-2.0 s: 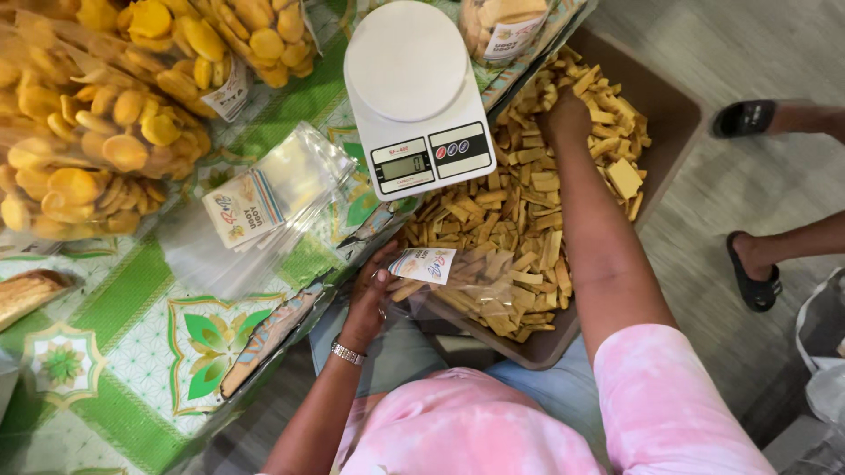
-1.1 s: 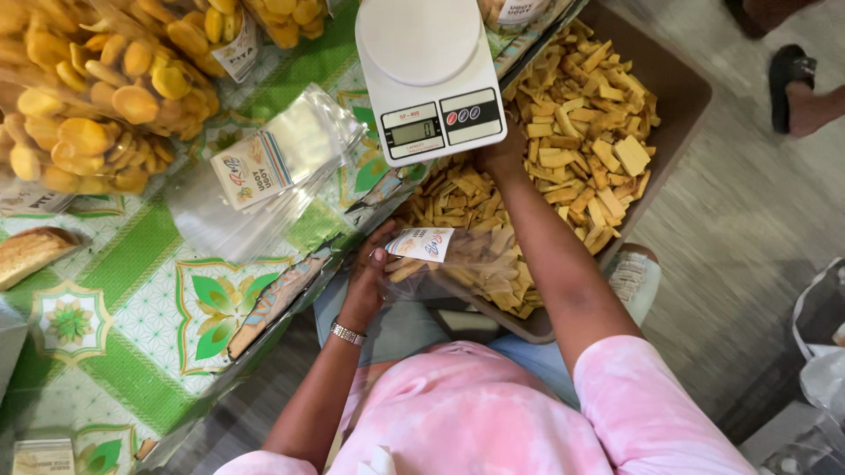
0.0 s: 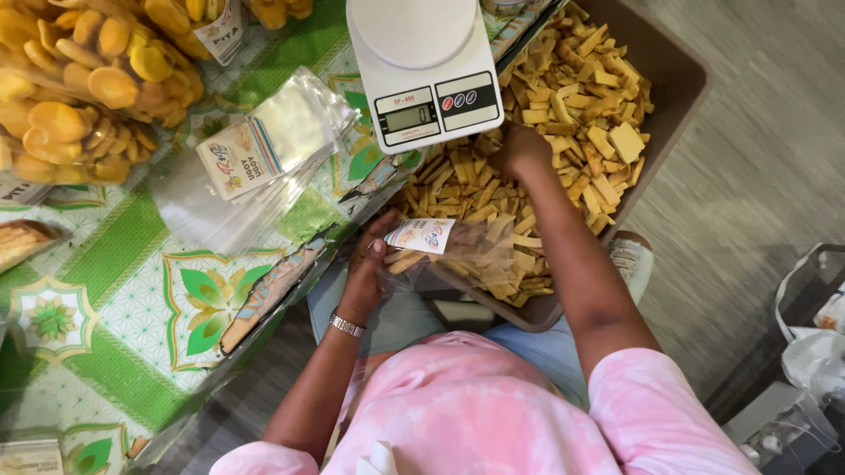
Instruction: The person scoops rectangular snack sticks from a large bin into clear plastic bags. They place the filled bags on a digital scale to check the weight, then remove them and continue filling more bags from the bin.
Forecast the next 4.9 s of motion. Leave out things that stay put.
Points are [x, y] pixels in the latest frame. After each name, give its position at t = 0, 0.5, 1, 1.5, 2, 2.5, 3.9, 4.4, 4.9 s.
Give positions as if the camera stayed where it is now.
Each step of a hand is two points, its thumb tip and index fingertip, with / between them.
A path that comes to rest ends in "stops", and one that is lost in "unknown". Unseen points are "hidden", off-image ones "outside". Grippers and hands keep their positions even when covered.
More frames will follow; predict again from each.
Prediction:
clear labelled plastic bag of snack sticks: [445, 251] [446, 246] [446, 244] [446, 242] [446, 242] [444, 242] [483, 266] [474, 274] [475, 269]
handful of yellow snack sticks: hidden hidden [572, 87] [554, 98] [536, 117] [567, 99] [491, 285] [466, 290] [464, 281]
left hand: [379, 240]/[392, 215] [382, 237]/[394, 213] [379, 234]/[392, 210] [377, 236]/[391, 212] [378, 235]/[391, 211] [374, 234]/[389, 211] [428, 237]/[449, 206] [421, 231]/[456, 215] [418, 237]/[447, 211]
right hand: [489, 154]/[508, 133] [476, 111]/[500, 86] [557, 107]/[592, 79] [544, 125]/[557, 88] [536, 149]/[536, 97] [548, 130]/[565, 91] [479, 307]/[484, 260] [473, 314]/[462, 270] [493, 287]/[492, 263]

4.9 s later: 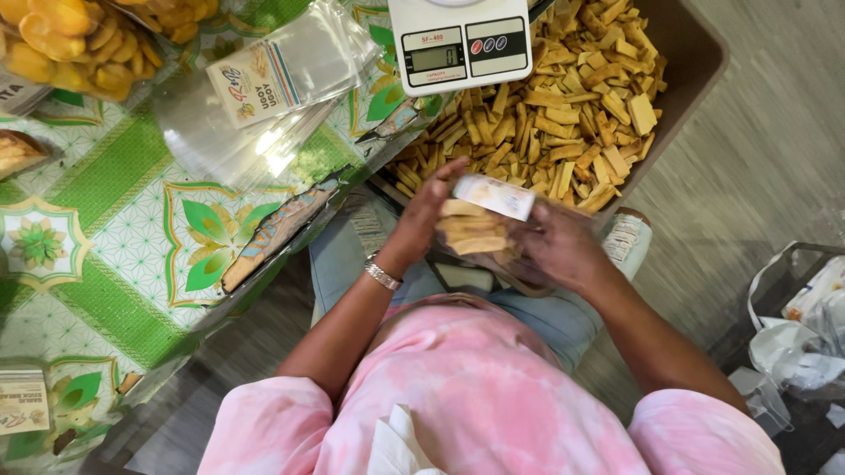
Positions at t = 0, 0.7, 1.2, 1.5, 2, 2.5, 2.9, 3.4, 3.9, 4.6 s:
clear labelled plastic bag of snack sticks: [491, 222] [497, 225] [492, 220] [489, 230] [505, 235] [508, 233] [500, 233] [497, 240] [452, 221] [448, 225]
handful of yellow snack sticks: [478, 235] [476, 240] [479, 240] [462, 243] hidden hidden hidden hidden hidden hidden
left hand: [439, 183]/[464, 163] [444, 182]/[472, 166] [442, 175]/[467, 161] [446, 185]/[472, 169] [466, 203]/[483, 173] [466, 197]/[483, 182] [466, 194]/[486, 180] [454, 198]/[470, 187] [388, 181]/[406, 166] [381, 188]/[402, 174]
right hand: [507, 240]/[506, 218] [503, 243]/[508, 217] [506, 267]/[515, 248] [499, 268]/[493, 252] [492, 254]/[485, 220] [503, 265]/[504, 236] [521, 246]/[520, 244] [510, 254]/[489, 259] [553, 107]/[547, 86] [543, 105]/[541, 107]

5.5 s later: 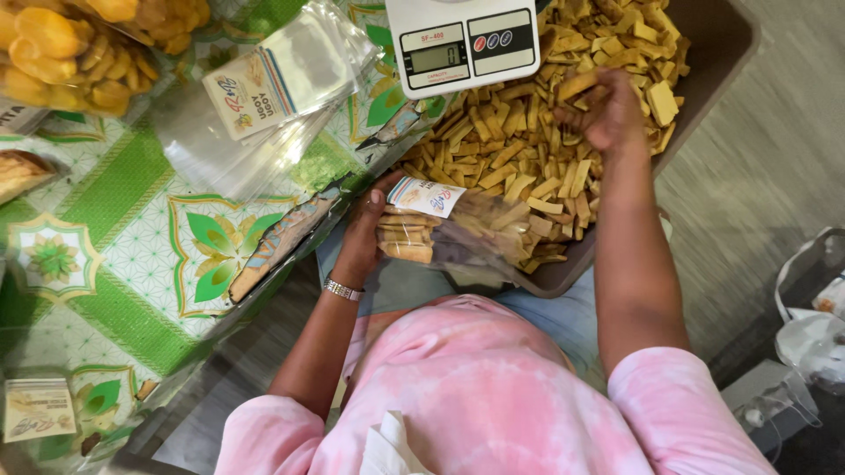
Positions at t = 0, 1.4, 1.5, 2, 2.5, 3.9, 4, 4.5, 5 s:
clear labelled plastic bag of snack sticks: [446, 226] [454, 227] [454, 226] [451, 222] [459, 197] [481, 238] [490, 244] [481, 242] [492, 255]
handful of yellow snack sticks: [578, 90] hidden hidden hidden [634, 142] [498, 250] [496, 254] [474, 249] [469, 265]
left hand: [375, 191]/[401, 177] [382, 193]/[407, 178] [381, 193]/[405, 178] [379, 190]/[404, 173] [381, 180]/[403, 159] [439, 205]/[461, 183] [443, 208]/[466, 185] [429, 200]/[463, 196] [436, 217]/[468, 196]
right hand: [594, 70]/[588, 70] [527, 148]/[506, 116] [534, 154]/[515, 117] [497, 98]/[518, 70] [595, 161]/[609, 147] [515, 237]/[504, 217] [511, 239]/[505, 222] [500, 268]/[510, 236] [489, 262]/[495, 239]

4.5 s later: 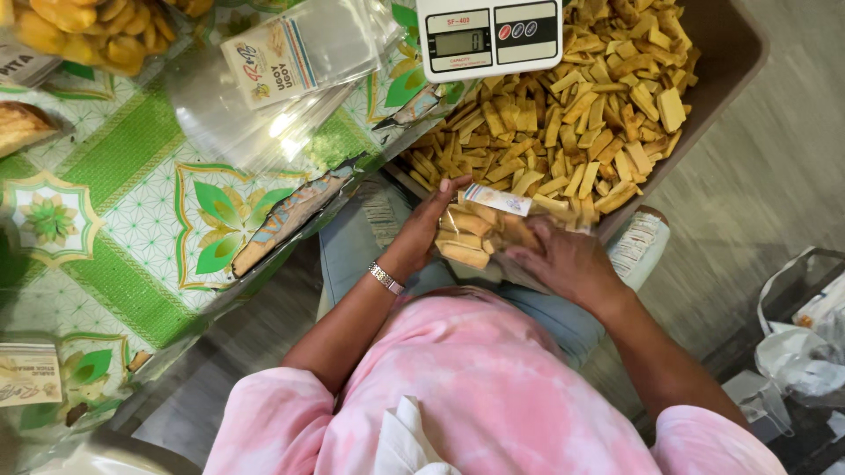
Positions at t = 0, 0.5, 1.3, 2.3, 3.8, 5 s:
clear labelled plastic bag of snack sticks: [494, 228] [507, 241] [486, 229] [492, 222] [495, 232] [464, 206]
left hand: [445, 183]/[476, 182] [455, 200]/[483, 181] [435, 188]/[462, 173] [441, 183]/[470, 167] [466, 217]/[476, 183] [417, 200]/[413, 164]
right hand: [513, 255]/[522, 223] [504, 248]/[508, 226] [491, 254]/[483, 223] [513, 240]/[505, 223] [516, 243]/[507, 218] [569, 29]/[574, 27]

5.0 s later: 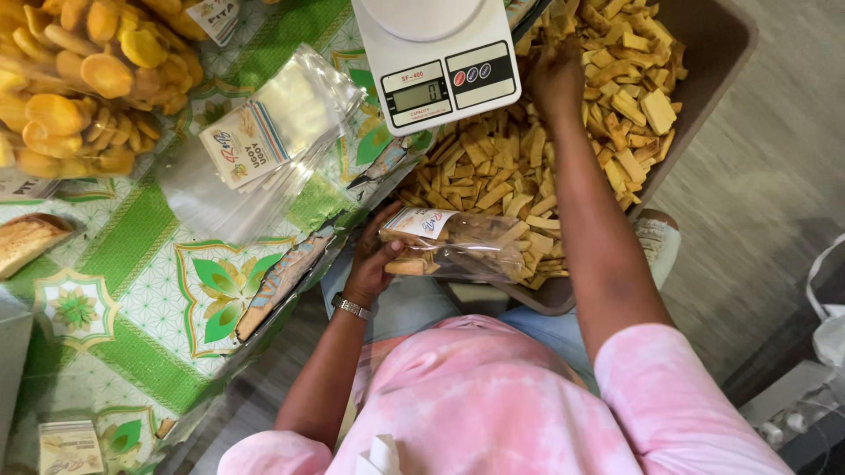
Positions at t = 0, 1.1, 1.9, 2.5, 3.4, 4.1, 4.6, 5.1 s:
handful of yellow snack sticks: hidden hidden [710, 66] [683, 103] [642, 158] [626, 135] [605, 140] [594, 158]
right hand: [538, 55]/[544, 51] [595, 135]/[604, 116] [748, 52]/[721, 49] [696, 132]/[682, 139] [672, 161]/[666, 146] [613, 151]/[624, 126] [590, 162]/[598, 132] [593, 171]/[586, 141]

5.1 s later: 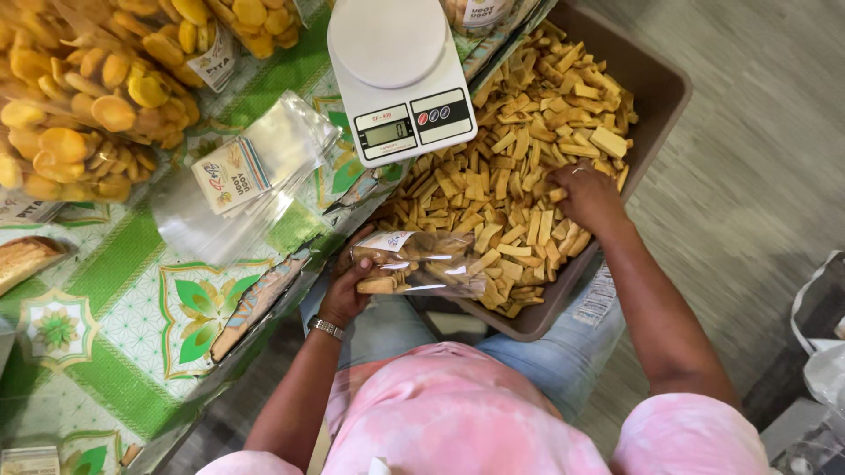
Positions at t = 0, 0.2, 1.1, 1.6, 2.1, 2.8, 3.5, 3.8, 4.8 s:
handful of yellow snack sticks: [558, 193] [588, 160] [541, 174] [505, 190] [504, 214] [494, 225] [539, 194] [650, 174] hidden
right hand: [559, 204]/[551, 177] [593, 167]/[596, 149] [532, 182]/[536, 170] [512, 195]/[502, 178] [506, 222]/[502, 201] [508, 230]/[489, 215] [523, 191]/[525, 190] [634, 165]/[638, 159] [540, 147]/[578, 122]

